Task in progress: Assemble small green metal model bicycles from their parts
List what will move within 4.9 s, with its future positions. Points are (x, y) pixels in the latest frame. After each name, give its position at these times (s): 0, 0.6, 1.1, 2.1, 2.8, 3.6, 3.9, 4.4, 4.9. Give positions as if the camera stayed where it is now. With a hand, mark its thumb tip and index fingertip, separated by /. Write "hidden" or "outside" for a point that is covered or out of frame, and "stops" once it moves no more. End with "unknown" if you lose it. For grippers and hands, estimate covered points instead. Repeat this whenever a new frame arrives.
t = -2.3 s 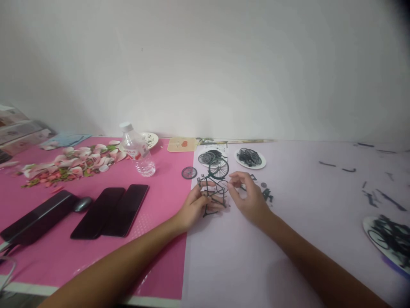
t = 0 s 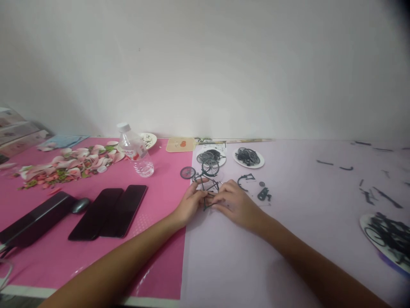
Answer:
left hand: (209, 193)/(208, 180) (210, 190)/(209, 181) (212, 189)/(210, 182) (213, 192)/(210, 180) (218, 198)/(213, 188) (220, 200)/(213, 191) (220, 199)/(214, 190) (217, 197)/(212, 192) (217, 196)/(214, 191)
right hand: (214, 205)/(212, 205) (223, 191)/(218, 191) (225, 189)/(221, 189) (223, 189)/(225, 195) (222, 190)/(225, 197) (218, 195)/(222, 185) (218, 195)/(219, 184) (222, 190)/(221, 192) (223, 189)/(221, 191)

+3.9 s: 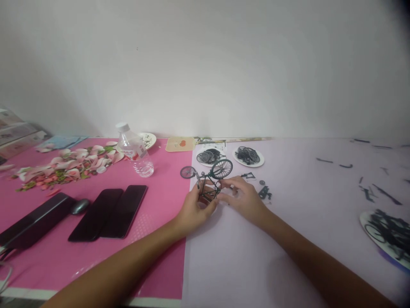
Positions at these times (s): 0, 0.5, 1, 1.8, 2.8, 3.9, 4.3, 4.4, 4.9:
partly assembled green model bicycle: (212, 181) (211, 181) (210, 180) (203, 176) (202, 177) (205, 181) stops
left hand: (221, 198)/(214, 189) (218, 196)/(213, 191) (217, 196)/(214, 190) (212, 190)/(208, 186) (211, 190)/(209, 185) (214, 202)/(214, 188) (216, 203)/(216, 192) (216, 204)/(216, 192) unknown
right hand: (219, 195)/(219, 184) (223, 189)/(221, 191) (223, 188)/(222, 191) (232, 184)/(232, 187) (224, 188)/(221, 187) (224, 188)/(224, 190) (224, 187)/(229, 193) (224, 187)/(231, 194) (225, 191)/(227, 190)

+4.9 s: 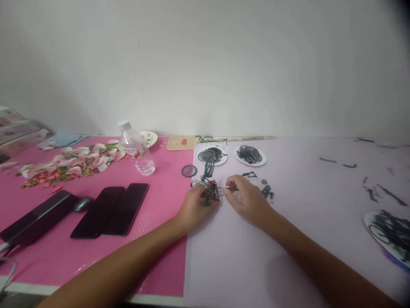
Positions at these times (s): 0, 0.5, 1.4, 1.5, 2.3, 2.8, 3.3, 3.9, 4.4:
right hand: (226, 189)/(228, 189) (227, 189)/(230, 191) (228, 188)/(231, 189) (228, 188)/(231, 189) (229, 187)/(232, 190) (228, 186)/(234, 191) (229, 185)/(240, 195) stops

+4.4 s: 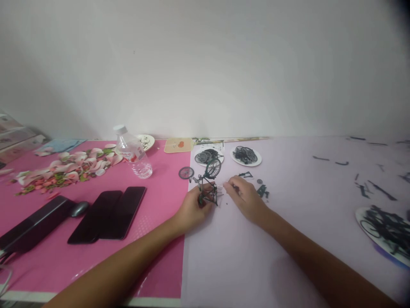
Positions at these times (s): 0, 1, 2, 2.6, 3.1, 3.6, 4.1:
left hand: (212, 204)/(215, 185) (210, 204)/(213, 186) (210, 203)/(214, 187) (204, 208)/(215, 189) (206, 192)/(212, 192) (207, 183)/(211, 192) (207, 191)/(210, 188)
right hand: (225, 183)/(233, 194) (225, 184)/(231, 194) (224, 185)/(233, 195) (224, 186)/(231, 197) (221, 188)/(230, 198) (221, 192)/(231, 201) (226, 188)/(236, 197)

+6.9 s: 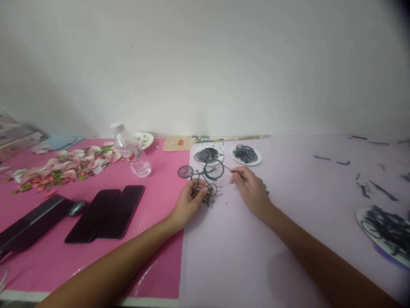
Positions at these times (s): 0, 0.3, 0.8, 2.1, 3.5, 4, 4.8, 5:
small black screwdriver: (232, 171) (235, 178) (233, 183) (231, 183) hidden hidden hidden hidden
left hand: (210, 186)/(205, 184) (208, 184)/(204, 181) (208, 184)/(205, 184) (209, 186)/(206, 184) (211, 190)/(209, 191) (213, 192)/(209, 189) stops
right hand: (235, 174)/(231, 173) (231, 177)/(230, 179) (228, 182)/(225, 181) (258, 180)/(260, 182) (216, 192)/(217, 191) (216, 192)/(219, 188) (217, 190)/(216, 191) (217, 189)/(215, 190)

